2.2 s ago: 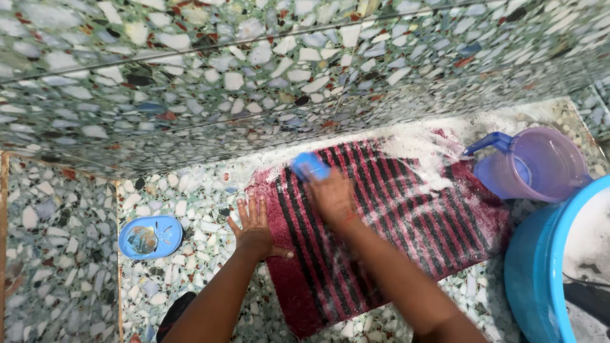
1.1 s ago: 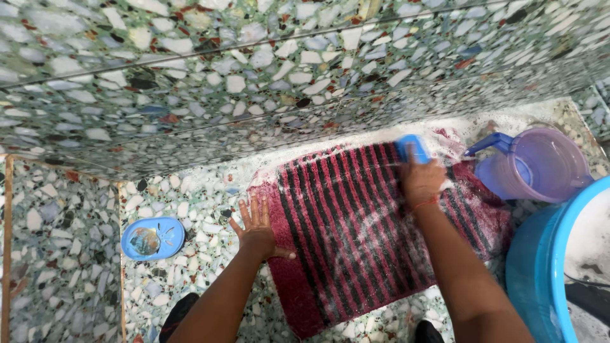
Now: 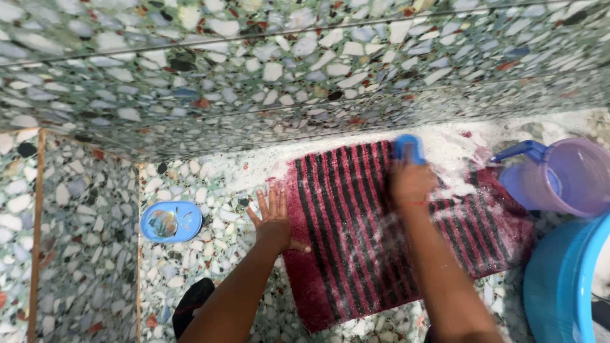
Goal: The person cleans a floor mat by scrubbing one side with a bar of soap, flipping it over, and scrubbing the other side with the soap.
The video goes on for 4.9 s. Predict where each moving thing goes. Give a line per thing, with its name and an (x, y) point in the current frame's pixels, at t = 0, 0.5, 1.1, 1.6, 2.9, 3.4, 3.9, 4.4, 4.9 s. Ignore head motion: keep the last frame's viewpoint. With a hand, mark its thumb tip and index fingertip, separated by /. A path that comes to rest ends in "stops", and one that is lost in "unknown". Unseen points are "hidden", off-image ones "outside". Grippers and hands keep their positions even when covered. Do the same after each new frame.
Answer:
blue scrub brush: (410, 156) (393, 160) (366, 161) (416, 159) (341, 194) (326, 198) (339, 185) (322, 289) (316, 293)
left hand: (308, 253)/(280, 190) (308, 254)/(280, 194) (308, 251)/(280, 189) (307, 252)/(278, 189) (311, 251)/(280, 190) (310, 251)/(279, 190) (295, 202)/(282, 174) (278, 193)/(270, 161) (271, 187)/(272, 163)
right hand: (395, 158)/(409, 149) (377, 164)/(392, 152) (354, 174)/(356, 151) (405, 175)/(413, 148) (348, 211)/(337, 192) (332, 210)/(320, 194) (342, 202)/(339, 176) (327, 300)/(309, 278) (331, 316)/(306, 290)

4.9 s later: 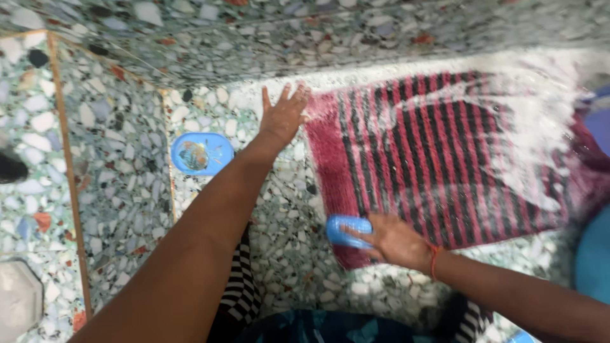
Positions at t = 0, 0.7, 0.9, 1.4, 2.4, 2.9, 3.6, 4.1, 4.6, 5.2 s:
blue scrub brush: (352, 232) (336, 153) (339, 224) (351, 144) (380, 187) (412, 193) (399, 221) (396, 183) (404, 176) (522, 166)
left hand: (307, 120)/(309, 92) (310, 108)/(305, 99) (305, 100)/(306, 97) (310, 105)/(306, 101) (351, 173)/(346, 155) (356, 176)/(338, 153) (353, 175)/(339, 152) (359, 172)/(346, 149) (352, 175)/(339, 156) (337, 156)/(331, 151)
right hand: (366, 254)/(342, 227) (303, 170)/(313, 135) (316, 238)/(313, 208) (317, 159)/(312, 134) (355, 174)/(364, 154) (398, 186)/(407, 172) (389, 216)/(389, 200) (393, 174)/(398, 158) (399, 172)/(400, 154) (492, 153)/(508, 131)

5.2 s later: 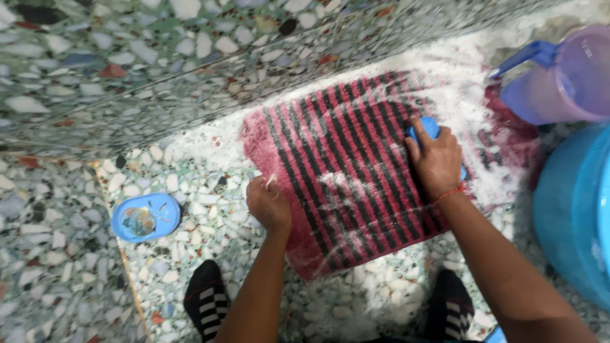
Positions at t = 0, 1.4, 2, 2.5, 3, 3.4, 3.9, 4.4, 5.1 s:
blue scrub brush: (434, 147) (319, 202) (334, 223) (362, 214) (426, 184) (460, 124) (404, 116) (359, 124) (457, 88)
red and black striped mat: (381, 164) (336, 174) stops
left hand: (271, 182)/(263, 179) (284, 198)/(260, 178) (283, 195)/(261, 174) (283, 198)/(262, 179) (277, 203)/(256, 181) (277, 201)/(259, 175) (280, 200)/(257, 180) (278, 200)/(250, 178) (279, 202)/(253, 181)
right hand: (406, 141)/(412, 118) (338, 189)/(335, 172) (317, 213)/(318, 197) (342, 211)/(345, 196) (394, 181)/(401, 165) (420, 127)/(415, 106) (385, 119)/(374, 101) (349, 136)/(329, 119) (415, 86)/(422, 65)

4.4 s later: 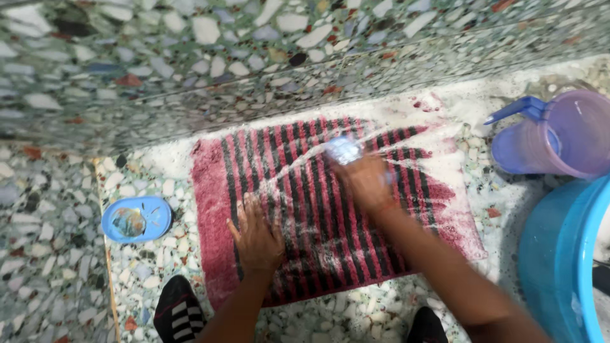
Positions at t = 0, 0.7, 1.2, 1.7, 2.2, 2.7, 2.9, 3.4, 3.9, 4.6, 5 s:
blue scrub brush: (356, 162) (447, 139) (432, 129) (342, 138) (395, 126) (402, 139) (402, 143) (384, 157) (353, 160) (305, 174) (271, 178)
red and black striped mat: (334, 202) (334, 202) (334, 202) (334, 202) (335, 206) (351, 231) (359, 236) (359, 236) (359, 236) (359, 230) (334, 229)
left hand: (274, 225)/(250, 202) (275, 228)/(252, 205) (271, 225)/(249, 205) (275, 225)/(252, 203) (329, 305)/(338, 259) (362, 317)/(366, 299) (331, 252)/(336, 234) (277, 236)/(236, 190) (277, 234)/(237, 190) (229, 193)/(221, 186) (252, 211)/(221, 181)
right hand: (346, 172)/(329, 154) (409, 132)/(416, 115) (402, 131)/(395, 109) (323, 152)/(314, 132) (375, 125)/(379, 100) (386, 145)/(390, 121) (380, 148)/(381, 134) (365, 161)/(360, 141) (335, 162)/(345, 161) (285, 184)/(280, 157) (250, 189)/(249, 162)

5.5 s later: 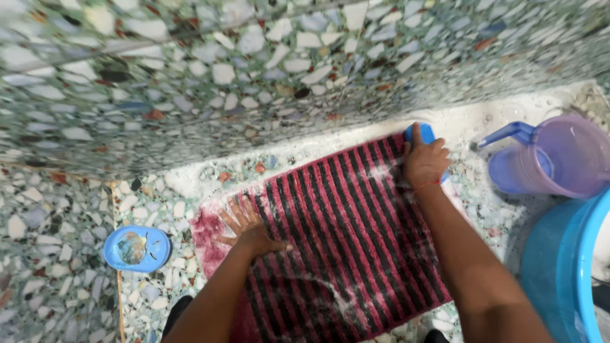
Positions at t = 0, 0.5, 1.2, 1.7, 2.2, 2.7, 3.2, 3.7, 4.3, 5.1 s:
blue scrub brush: (426, 150) (428, 148) (345, 169) (379, 158) (396, 144) (382, 144) (396, 141) (432, 136) (344, 164) (345, 162)
left hand: (292, 247)/(241, 199) (289, 248)/(257, 240) (286, 244)/(254, 236) (282, 253)/(255, 241) (284, 251)/(236, 197) (283, 250)/(236, 194) (281, 254)/(237, 199) (285, 250)/(238, 196) (283, 249)/(236, 193) (283, 252)/(240, 203)
right hand: (393, 150)/(399, 134) (394, 148)/(403, 131) (333, 181)/(340, 179) (365, 168)/(367, 160) (371, 153)/(380, 149) (358, 149)/(368, 135) (375, 151)/(379, 134) (401, 141)/(410, 126) (339, 166)/(341, 144) (352, 173)/(334, 153)

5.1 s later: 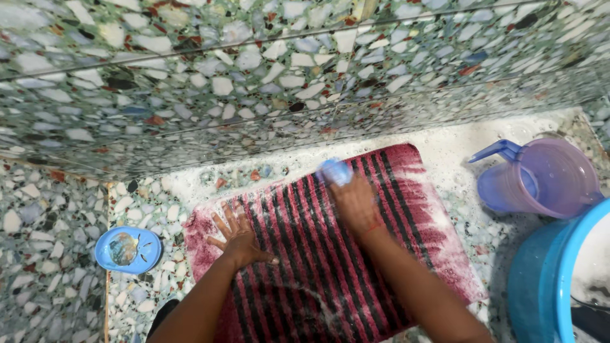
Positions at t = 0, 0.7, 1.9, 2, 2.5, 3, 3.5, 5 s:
blue scrub brush: (340, 179) (332, 180) (311, 184) (272, 211) (431, 187) (429, 187) (437, 195) (432, 237)
red and black striped mat: (328, 252) (328, 252) (328, 252) (328, 252) (328, 252) (323, 252) (334, 230) (343, 225)
left hand: (276, 263)/(237, 214) (275, 264)/(235, 208) (274, 260)/(234, 208) (275, 262)/(235, 209) (276, 233)/(237, 203) (247, 202)/(235, 199) (256, 157)/(248, 155) (290, 233)/(279, 203)
right hand: (346, 189)/(330, 170) (326, 190)/(318, 171) (307, 193)/(311, 175) (275, 214)/(273, 194) (417, 193)/(425, 171) (418, 194)/(427, 172) (422, 202)/(436, 182) (415, 245)/(430, 223)

